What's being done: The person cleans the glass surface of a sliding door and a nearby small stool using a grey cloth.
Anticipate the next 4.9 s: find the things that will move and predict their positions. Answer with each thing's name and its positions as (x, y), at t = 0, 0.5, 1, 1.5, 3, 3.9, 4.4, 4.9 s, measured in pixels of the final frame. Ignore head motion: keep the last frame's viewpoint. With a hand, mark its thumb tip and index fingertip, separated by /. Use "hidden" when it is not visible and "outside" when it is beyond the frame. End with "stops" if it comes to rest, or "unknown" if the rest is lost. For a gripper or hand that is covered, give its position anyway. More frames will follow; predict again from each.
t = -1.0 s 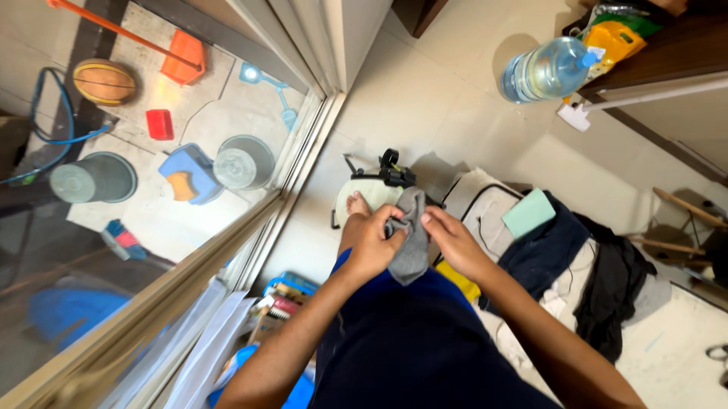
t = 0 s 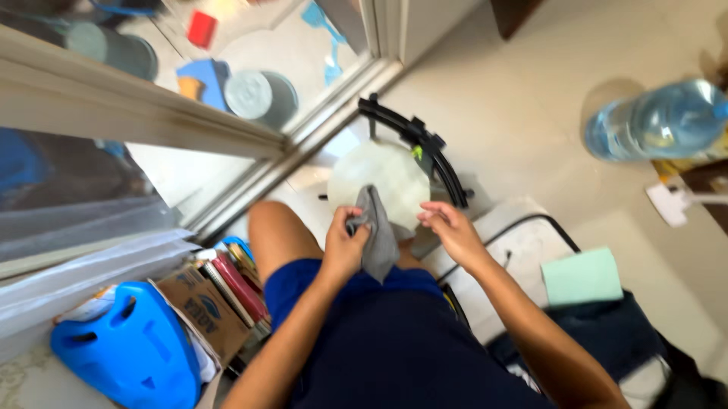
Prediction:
grey cloth: (375, 234) (349, 214) (417, 120) (537, 45) outside outside outside outside
round wooden stool with black backrest: (381, 185) (381, 185) (381, 185) (381, 185) (638, 6) (600, 42) (599, 22) (596, 47)
left hand: (371, 221)/(363, 211) (346, 212)/(347, 208) (418, 116)/(416, 110) (528, 56)/(527, 38) outside outside outside outside
right hand: (432, 206)/(425, 200) (420, 194)/(416, 186) (476, 149)/(476, 146) (578, 105)/(590, 103) outside outside stops

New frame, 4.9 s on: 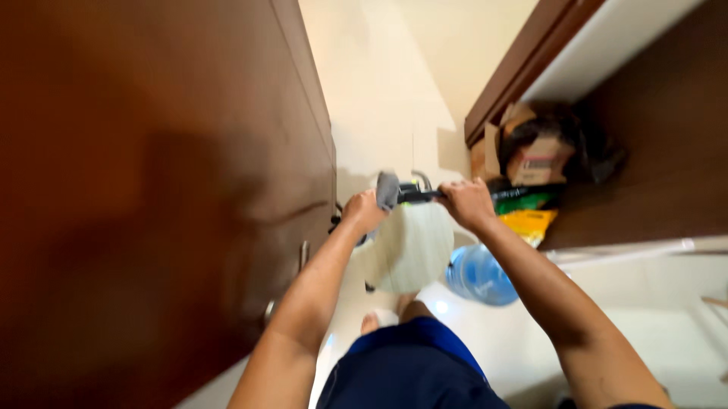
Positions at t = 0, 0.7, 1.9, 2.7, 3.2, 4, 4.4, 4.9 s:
grey cloth: (386, 192) (394, 193) (403, 165) (460, 134) (579, 27) outside outside (434, 95)
round wooden stool with black backrest: (404, 241) (401, 242) (390, 214) (441, 171) (526, 104) outside hidden hidden
left hand: (389, 210)/(378, 198) (393, 206)/(387, 194) (399, 174)/(396, 170) (444, 141)/(452, 129) (552, 33)/outside outside outside (420, 113)/(427, 108)
right hand: (433, 199)/(443, 195) (441, 204)/(449, 200) (440, 180)/(448, 182) (492, 163)/(501, 165) (624, 74)/(632, 75) outside outside (348, 64)/(354, 75)

